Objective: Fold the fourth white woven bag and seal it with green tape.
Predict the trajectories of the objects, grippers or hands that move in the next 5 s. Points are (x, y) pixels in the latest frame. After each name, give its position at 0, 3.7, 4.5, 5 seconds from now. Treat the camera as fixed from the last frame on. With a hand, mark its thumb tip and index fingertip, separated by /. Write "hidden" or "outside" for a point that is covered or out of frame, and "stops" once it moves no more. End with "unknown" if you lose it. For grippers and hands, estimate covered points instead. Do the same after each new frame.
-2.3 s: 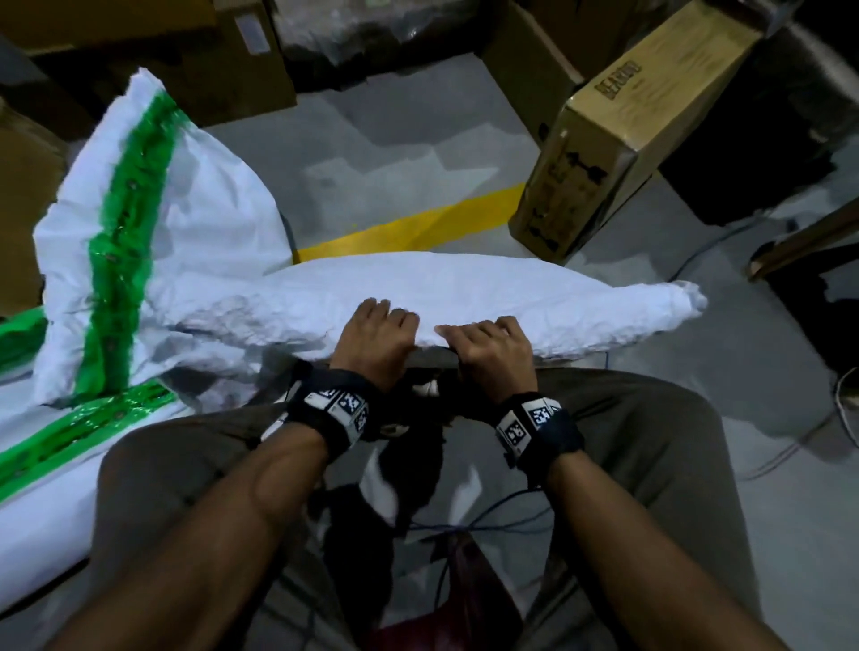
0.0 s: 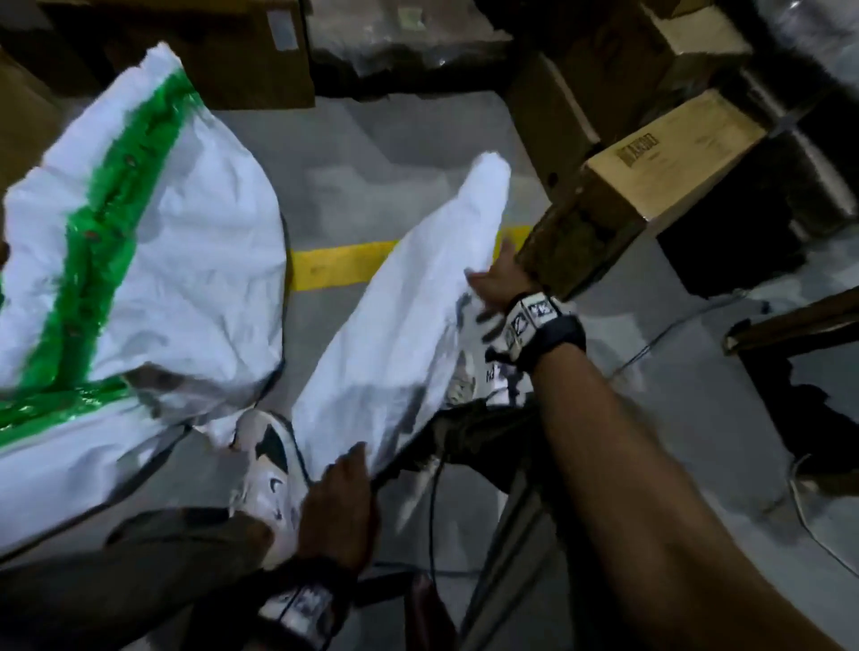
white woven bag: (403, 329) (384, 342) hidden hidden
left hand: (355, 495)/(347, 457) (315, 488)/(312, 483) unknown
right hand: (467, 272)/(513, 240) (328, 410)/(340, 384) outside unknown

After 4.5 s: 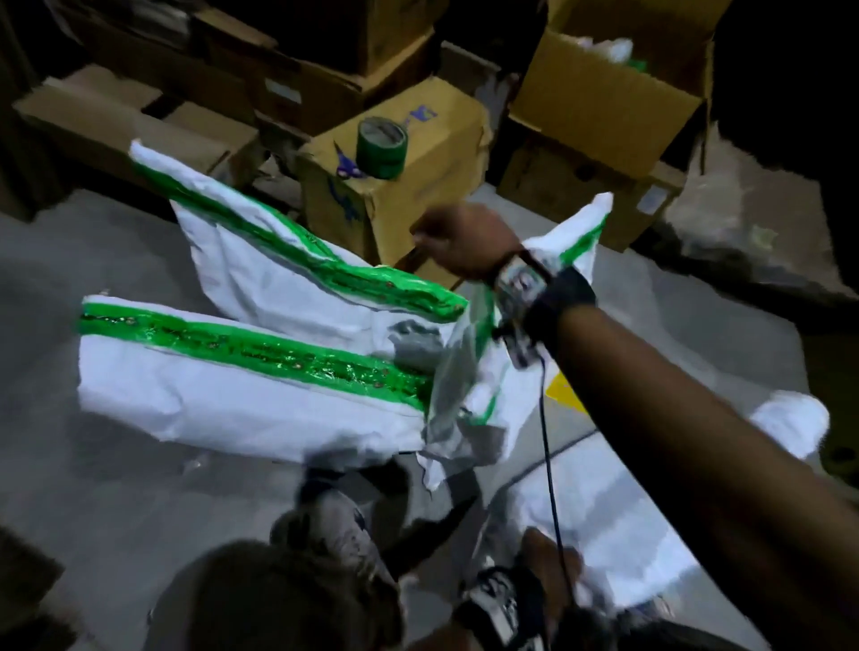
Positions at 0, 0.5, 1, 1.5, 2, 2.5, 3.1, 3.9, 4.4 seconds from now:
white woven bag: hidden hidden (662, 532) outside outside (822, 648) outside stops
green tape roll: (381, 148) (468, 226) (690, 424) outside outside outside outside outside outside

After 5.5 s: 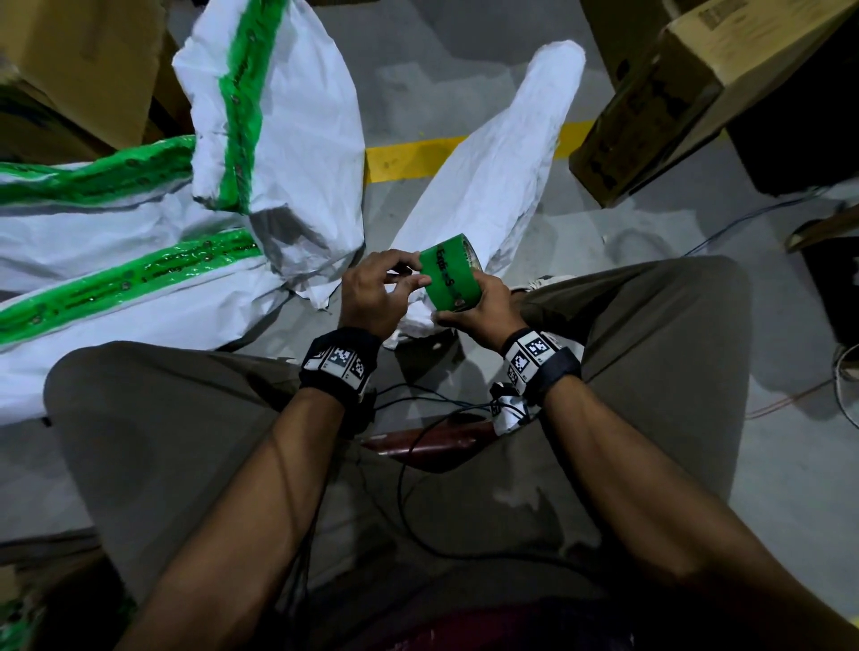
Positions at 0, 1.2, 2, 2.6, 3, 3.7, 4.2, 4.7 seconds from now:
left hand: (423, 277)/(418, 269) (418, 281)/(416, 275) (415, 270)/(423, 271) (414, 275)/(417, 281) (415, 281)/(398, 287) (411, 272)/(413, 267) (407, 278)/(404, 278) (424, 290)/(409, 277)

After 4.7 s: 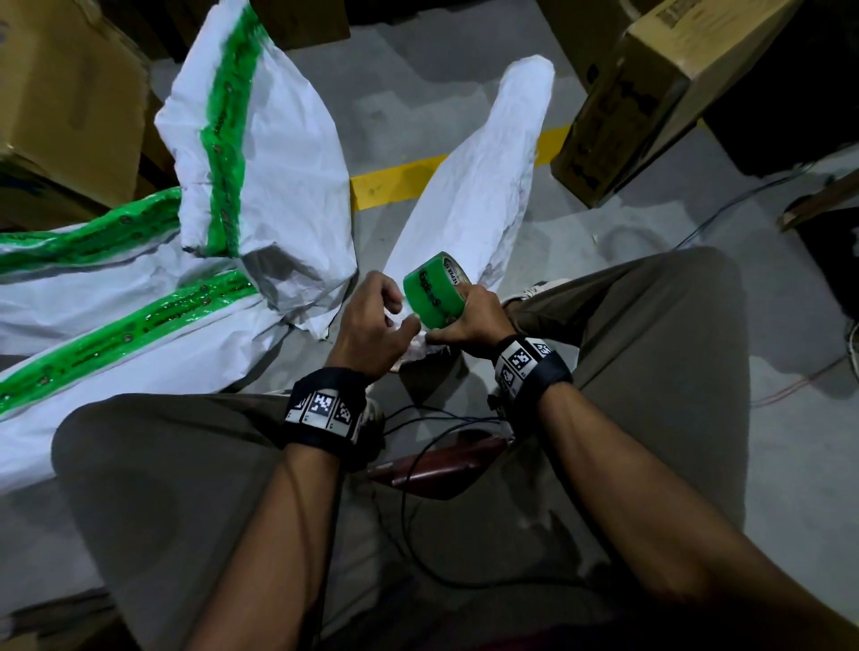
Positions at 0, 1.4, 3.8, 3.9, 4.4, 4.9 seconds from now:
white woven bag: (472, 195) (472, 195) (466, 273) (472, 259) (566, 188) (521, 191)
green tape roll: (436, 290) (420, 282) (535, 299) (537, 284) (596, 219) (557, 264)
left hand: (414, 314)/(398, 302) (382, 285)/(394, 275) (395, 383)/(393, 388) (397, 357)/(387, 358) (423, 180)/(410, 148) (384, 204)/(368, 183)
right hand: (427, 334)/(438, 309) (406, 304)/(414, 292) (522, 267)/(524, 261) (526, 249)/(530, 256) (602, 173)/(591, 198) (558, 221)/(555, 238)

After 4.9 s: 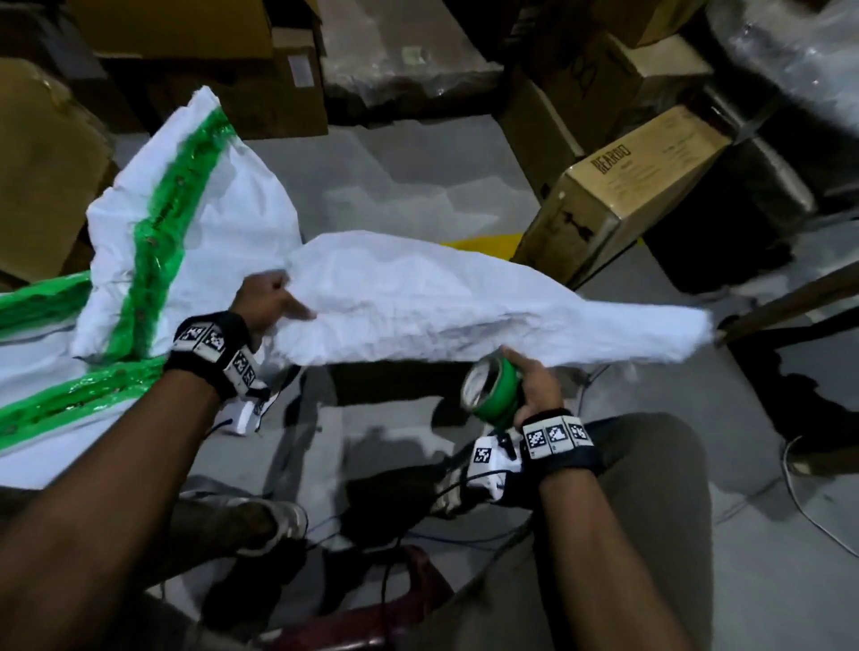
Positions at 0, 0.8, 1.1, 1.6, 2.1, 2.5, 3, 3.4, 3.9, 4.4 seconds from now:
white woven bag: (463, 306) (410, 353) (404, 341) (397, 354) (396, 362) (393, 356) (392, 362) (398, 360) (395, 363) (404, 359)
green tape roll: (491, 389) (424, 449) (416, 439) (377, 420) (358, 426) (342, 430) (314, 413) (311, 413) (310, 419) (319, 418)
left hand: (315, 318)/(303, 294) (283, 404)/(290, 418) (294, 375)/(313, 384) (312, 397)/(299, 422) (294, 390)/(290, 396) (261, 408)/(242, 370) (282, 396)/(287, 394) (291, 403)/(283, 405) (283, 402)/(271, 410) (284, 407)/(268, 414)
right hand: (492, 348)/(492, 360) (409, 437)/(415, 433) (386, 415)/(398, 413) (354, 443)/(371, 434) (351, 475)/(368, 464) (309, 428)/(331, 424) (285, 414)/(300, 392) (282, 418)/(295, 391) (274, 421)/(292, 365) (282, 420)/(317, 379)

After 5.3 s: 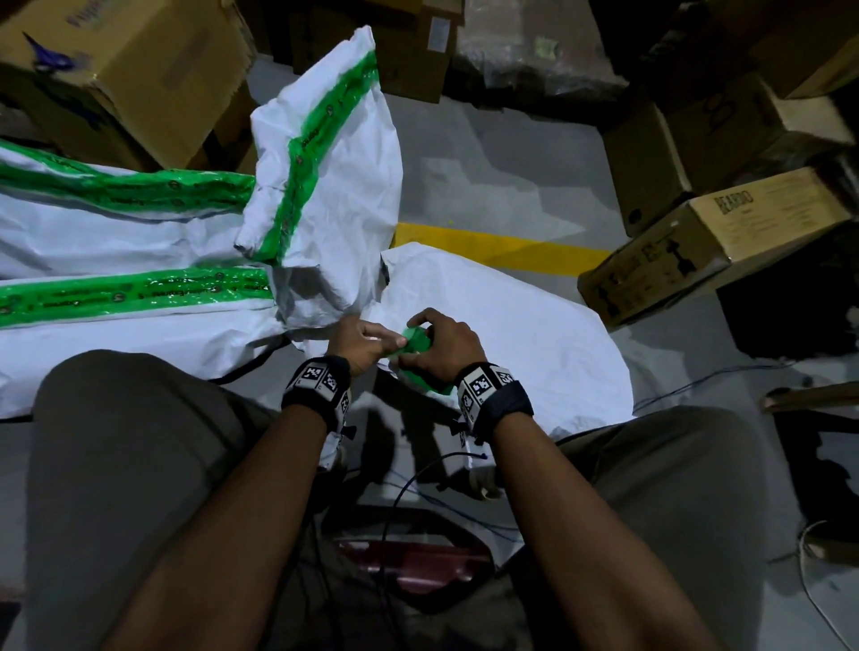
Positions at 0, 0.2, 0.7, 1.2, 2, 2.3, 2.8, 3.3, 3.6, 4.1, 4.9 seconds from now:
white woven bag: (517, 336) (512, 338) (499, 331) (522, 316) (489, 318) (493, 321) (489, 320) (493, 328) (486, 341) stops
green tape roll: (420, 358) (412, 353) (458, 403) (453, 360) (418, 351) (430, 351) (441, 347) (440, 370) (454, 378) (443, 376) (436, 384)
left hand: (405, 344)/(400, 342) (390, 339)/(390, 343) (389, 342)/(387, 342) (363, 330)/(363, 338) (380, 327)/(363, 339) (357, 329)/(356, 340) (348, 323)/(347, 345) (352, 322)/(344, 346) (368, 328)/(348, 339) (352, 332)/(348, 355) (338, 323)/(359, 339)
right hand: (394, 359)/(411, 326) (393, 357)/(423, 325) (421, 369)/(435, 363) (411, 313)/(428, 330) (372, 331)/(409, 332) (403, 335)/(428, 321) (440, 369)/(424, 335) (433, 377)/(414, 355) (420, 397)/(405, 367) (393, 398)/(364, 344) (428, 402)/(442, 369)

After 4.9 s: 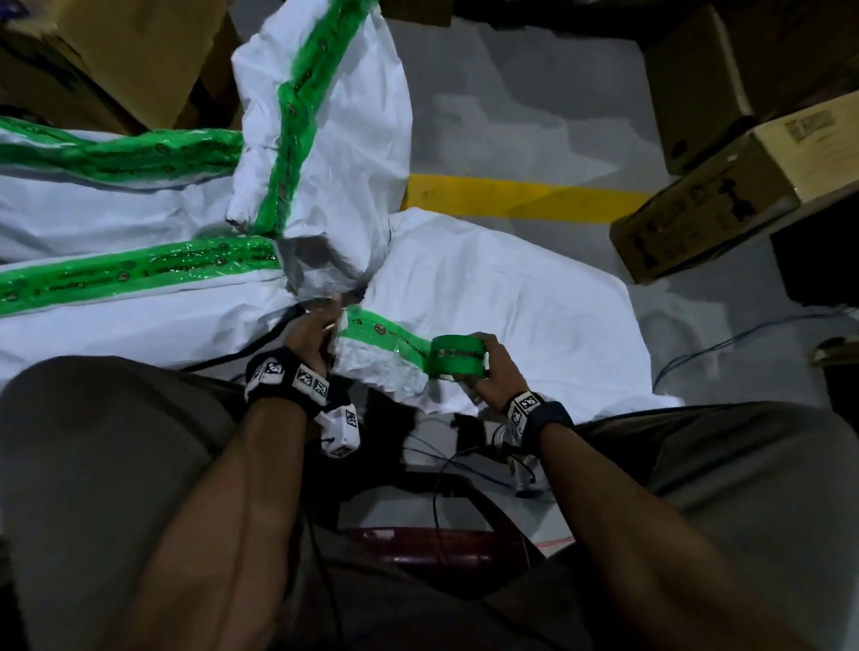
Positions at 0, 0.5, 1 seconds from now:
white woven bag: (507, 311) (514, 302) (586, 326)
green tape roll: (458, 357) (457, 323) (512, 253)
left hand: (349, 299)/(372, 316) (405, 305)/(390, 309) (462, 225)/(426, 227)
right hand: (450, 376)/(463, 340) (462, 331)/(480, 289) (508, 247)/(546, 215)

